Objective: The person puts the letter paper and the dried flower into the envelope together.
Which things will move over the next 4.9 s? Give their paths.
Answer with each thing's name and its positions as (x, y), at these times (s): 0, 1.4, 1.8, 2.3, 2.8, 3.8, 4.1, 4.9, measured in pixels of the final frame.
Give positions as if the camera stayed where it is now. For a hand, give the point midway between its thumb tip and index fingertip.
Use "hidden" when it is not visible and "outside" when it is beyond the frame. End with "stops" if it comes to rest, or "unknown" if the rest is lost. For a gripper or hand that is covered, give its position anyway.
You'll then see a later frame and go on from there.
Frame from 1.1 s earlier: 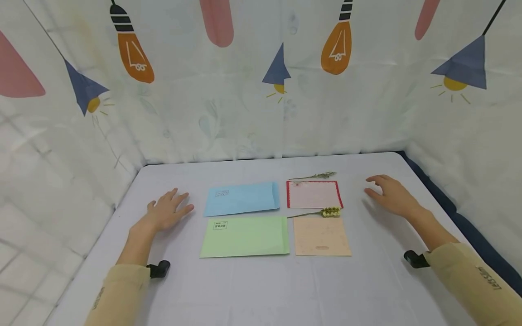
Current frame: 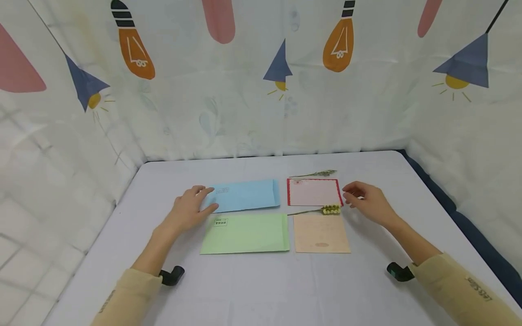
left hand: (205, 199) (261, 232) (265, 235) (264, 238) (264, 237) (255, 236) stops
right hand: (338, 195) (301, 217) (290, 222) (279, 228) (276, 229) (272, 229) (274, 229) (315, 221)

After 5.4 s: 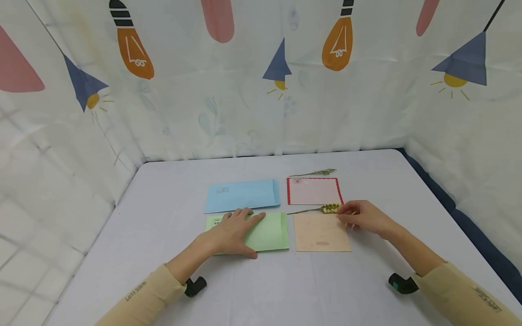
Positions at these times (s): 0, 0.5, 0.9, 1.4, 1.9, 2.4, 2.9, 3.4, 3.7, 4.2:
peach letter paper: (321, 232) (321, 232) (322, 232) (323, 234) (323, 234) (324, 233) (327, 229) (326, 227) (318, 226) (311, 229)
right hand: (331, 219) (334, 221) (334, 223) (336, 223) (335, 219) (338, 215) (340, 211) (338, 210) (331, 210) (323, 213)

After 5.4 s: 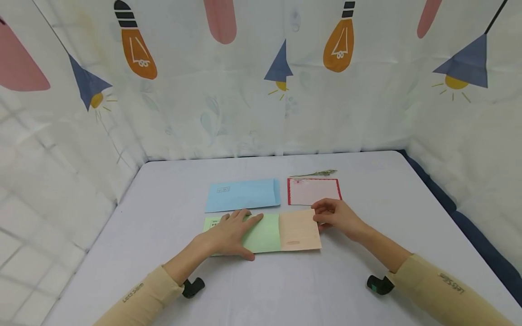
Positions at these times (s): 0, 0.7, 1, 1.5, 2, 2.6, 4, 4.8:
peach letter paper: (295, 230) (293, 231) (291, 232) (289, 232) (286, 232) (283, 234) hidden hidden
right hand: (307, 216) (301, 218) (296, 218) (290, 220) (282, 220) (277, 221) (304, 216) (328, 204)

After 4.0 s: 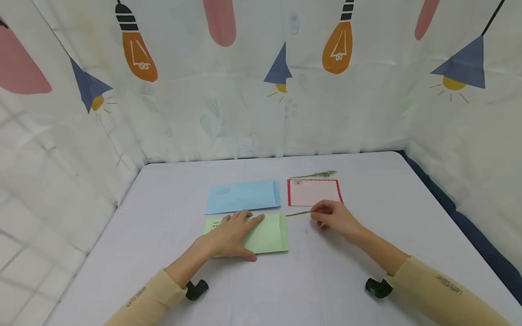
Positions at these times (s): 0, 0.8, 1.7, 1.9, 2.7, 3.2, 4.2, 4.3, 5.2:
yellow dried flower: (308, 212) (308, 212) (321, 212) (321, 212) (324, 210) (319, 218) (311, 228) (309, 229) (293, 229)
right hand: (305, 216) (328, 204) (326, 211) (326, 211) (331, 209) (326, 216) (310, 223) (308, 224) (291, 227)

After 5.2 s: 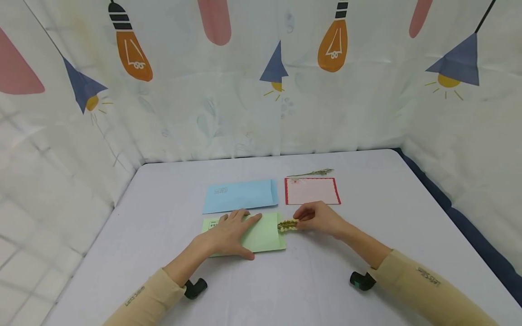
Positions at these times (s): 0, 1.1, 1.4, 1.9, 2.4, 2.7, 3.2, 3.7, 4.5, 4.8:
right hand: (288, 226) (275, 229) (273, 229) (272, 228) (279, 224) (284, 217) (277, 196) (268, 188) (262, 189) (262, 188)

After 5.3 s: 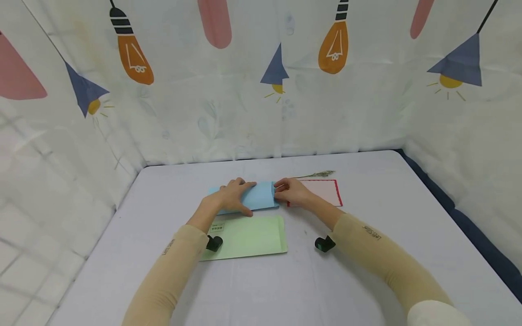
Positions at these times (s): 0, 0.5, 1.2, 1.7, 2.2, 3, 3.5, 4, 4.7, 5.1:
red-bordered pink letter paper: (316, 192) (316, 192) (316, 192) (313, 194) (312, 195) (310, 188) (300, 191) (299, 193) (292, 193) (287, 193)
right hand: (266, 192) (288, 190) (322, 181) (326, 184) (327, 187) (328, 180) (319, 181) (314, 181) (306, 181) (299, 182)

